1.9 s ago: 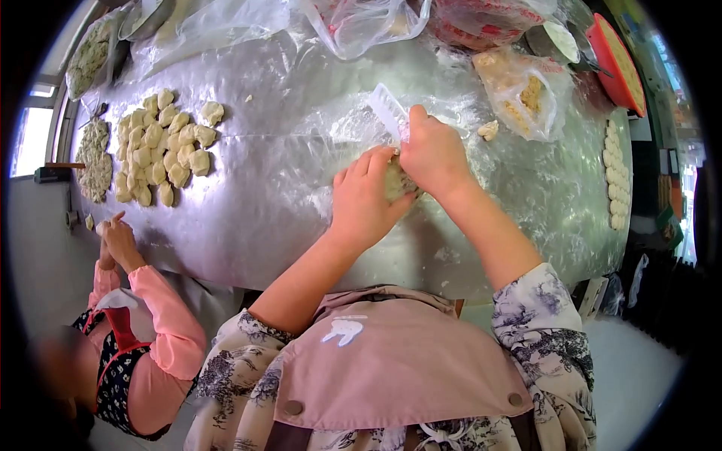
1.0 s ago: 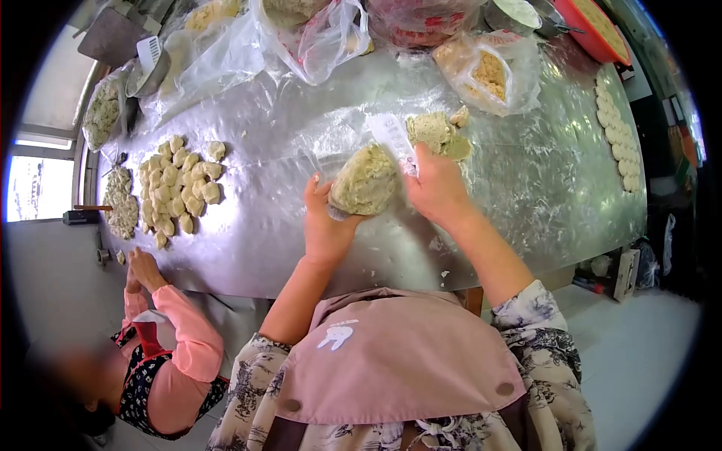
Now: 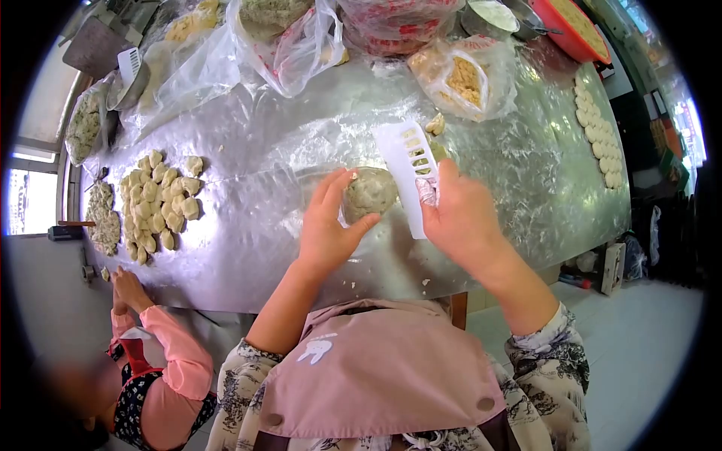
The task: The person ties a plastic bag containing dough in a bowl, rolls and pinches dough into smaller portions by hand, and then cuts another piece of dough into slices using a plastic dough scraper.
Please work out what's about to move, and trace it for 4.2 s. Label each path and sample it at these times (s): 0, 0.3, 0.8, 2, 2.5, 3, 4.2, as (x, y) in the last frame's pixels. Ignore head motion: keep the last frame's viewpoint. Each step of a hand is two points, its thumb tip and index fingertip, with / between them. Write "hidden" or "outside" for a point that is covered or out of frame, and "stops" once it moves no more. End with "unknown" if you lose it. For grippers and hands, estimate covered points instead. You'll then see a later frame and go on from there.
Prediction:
white plastic dough scraper: (408, 171) (394, 162) (387, 157) (368, 141) (409, 163) (404, 171) (345, 148)
block of speckled greenish dough: (369, 195) (370, 186) (367, 190) (360, 190) (357, 193) (357, 162) (325, 189)
left hand: (373, 217)/(350, 171) (371, 211)/(350, 171) (370, 213)/(350, 174) (367, 217)/(347, 178) (373, 235)/(324, 177) (362, 194)/(337, 154) (336, 216)/(302, 180)
right hand: (428, 196)/(441, 180) (412, 174)/(421, 163) (401, 182)/(407, 172) (384, 163)/(395, 154) (423, 163)/(433, 163) (418, 182)/(429, 177) (369, 170)/(373, 158)

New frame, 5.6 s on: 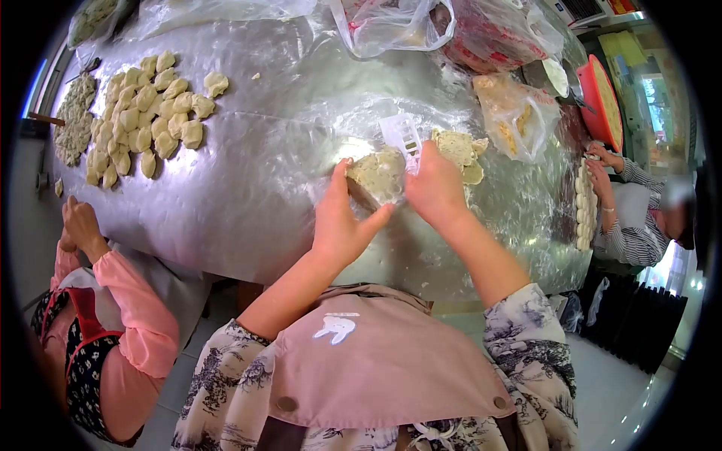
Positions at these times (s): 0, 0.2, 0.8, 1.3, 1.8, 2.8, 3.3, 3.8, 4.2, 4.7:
white plastic dough scraper: (402, 139) (417, 158) (420, 166) (399, 144) (389, 132) (435, 180) (411, 168) (400, 151) (392, 141) (384, 128)
right hand: (412, 168)/(420, 159) (429, 167)/(439, 159) (432, 181)/(446, 171) (416, 166)/(425, 155) (403, 159)/(413, 148) (450, 196)/(464, 190) (425, 179)/(436, 169) (415, 170)/(427, 157) (410, 155)/(421, 145) (403, 157)/(413, 142)

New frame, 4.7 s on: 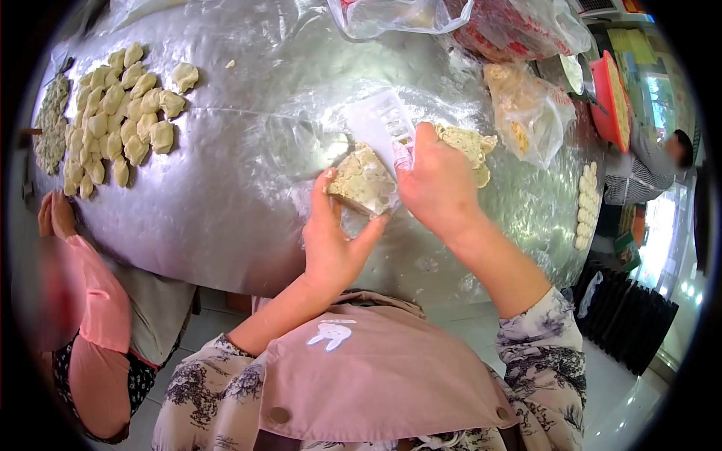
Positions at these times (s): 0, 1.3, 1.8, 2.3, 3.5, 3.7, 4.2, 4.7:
white plastic dough scraper: (381, 127) (401, 142) (402, 158) (420, 189) (394, 186) (394, 208) (360, 177) (372, 178)
block of speckled greenish dough: (362, 182) (360, 191) (355, 156) (341, 199) (343, 215) stops
left hand: (381, 221)/(332, 170) (377, 231)/(307, 174) (375, 184)/(311, 122) (355, 225)/(302, 161) (347, 227)/(309, 194) stops
right hand: (403, 164)/(417, 146) (414, 161)/(423, 152) (416, 177)/(425, 166) (437, 204)/(448, 193) (404, 201)/(417, 189) (410, 231)/(427, 219) (380, 207)/(390, 192) (390, 198)/(404, 184)

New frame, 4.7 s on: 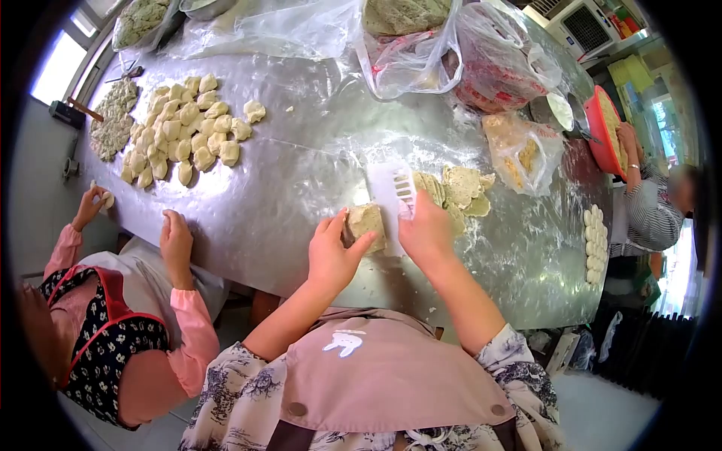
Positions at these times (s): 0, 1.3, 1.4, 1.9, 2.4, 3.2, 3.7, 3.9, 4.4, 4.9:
white plastic dough scraper: (391, 197) (414, 210) (406, 214) (385, 207) (373, 190) (416, 207) (392, 212) (383, 199) (383, 196) (389, 215)
left hand: (372, 235)/(344, 208) (371, 244)/(345, 217) (371, 243)/(345, 215) (371, 242)/(345, 214) (368, 246)/(344, 215) (356, 235)/(346, 187) (361, 239)/(340, 219) stops
right hand: (405, 213)/(415, 203) (418, 235)/(434, 224) (414, 236)/(429, 224) (392, 235)/(404, 224) (381, 221)/(388, 209) (428, 217)/(436, 207) (410, 234)/(420, 230) (396, 223)/(404, 218) (397, 209)/(405, 202) (403, 239)/(412, 230)

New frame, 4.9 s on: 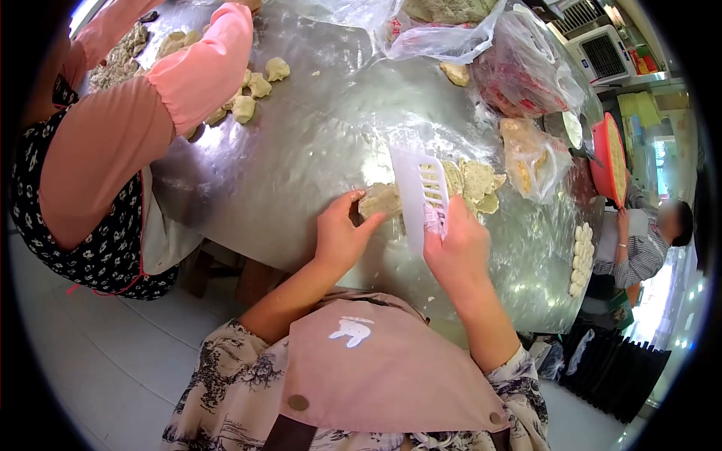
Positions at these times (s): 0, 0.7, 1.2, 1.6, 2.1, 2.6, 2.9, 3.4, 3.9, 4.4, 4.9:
white plastic dough scraper: (420, 194) (396, 169) (390, 163) (402, 172) (424, 184) (399, 178) (387, 154) (426, 172) (396, 180) (374, 145) (398, 163)
block of speckled greenish dough: (379, 202) (376, 201) (375, 200) (374, 203) (375, 199) (369, 196) (371, 195) (367, 184) stops
left hand: (376, 214)/(361, 193) (377, 217)/(361, 193) (376, 217)/(361, 192) (375, 216)/(362, 192) (367, 202)/(357, 172) (370, 209)/(358, 191) (374, 213)/(360, 189) (369, 195)/(351, 172) (373, 192)/(351, 180) (373, 195)/(352, 180) (373, 195)/(357, 176)
right hand: (429, 221)/(443, 212) (403, 197)/(415, 184) (398, 190)/(407, 181) (414, 183)/(424, 178) (437, 209)/(452, 205) (409, 204)/(422, 195) (396, 185)/(407, 174) (430, 191)/(447, 183) (405, 200)/(420, 193) (386, 173)/(396, 161) (408, 174)/(420, 163)

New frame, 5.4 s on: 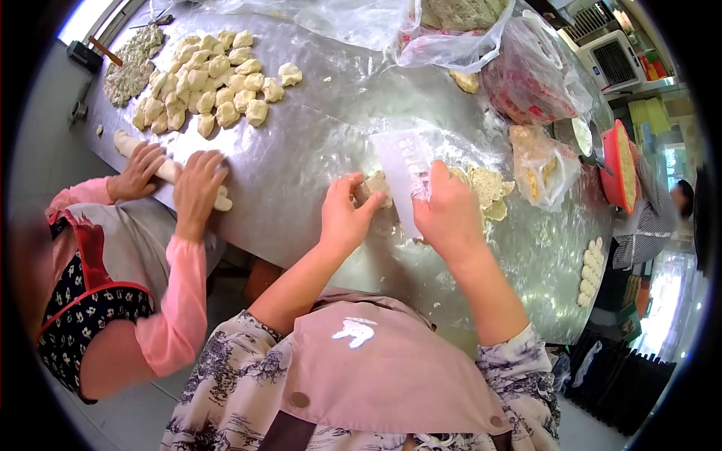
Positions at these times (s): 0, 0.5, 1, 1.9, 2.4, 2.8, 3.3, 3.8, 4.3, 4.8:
white plastic dough scraper: (404, 173) (379, 145) (413, 173) (410, 196) (404, 197) (395, 184) (397, 177) (400, 197) (379, 180) (374, 168)
block of speckled greenish dough: (373, 189) (372, 189) (377, 191) (376, 197) (374, 201) (373, 203) (372, 210) (369, 210) (368, 205) (366, 204)
left hand: (379, 194)/(363, 178) (381, 197)/(363, 184) (377, 197)/(365, 182) (385, 208)/(364, 190) (382, 210)/(370, 190) (382, 210)/(370, 191) (382, 216)/(366, 199) (373, 216)/(364, 204) stops
right hand: (416, 188)/(431, 180) (390, 172)/(399, 162) (427, 186)/(439, 178) (418, 218)/(430, 208) (407, 222)/(420, 209) (398, 202)/(410, 191) (403, 192)/(418, 183) (409, 217)/(424, 210) (387, 212)/(397, 203) (382, 197)/(390, 187)

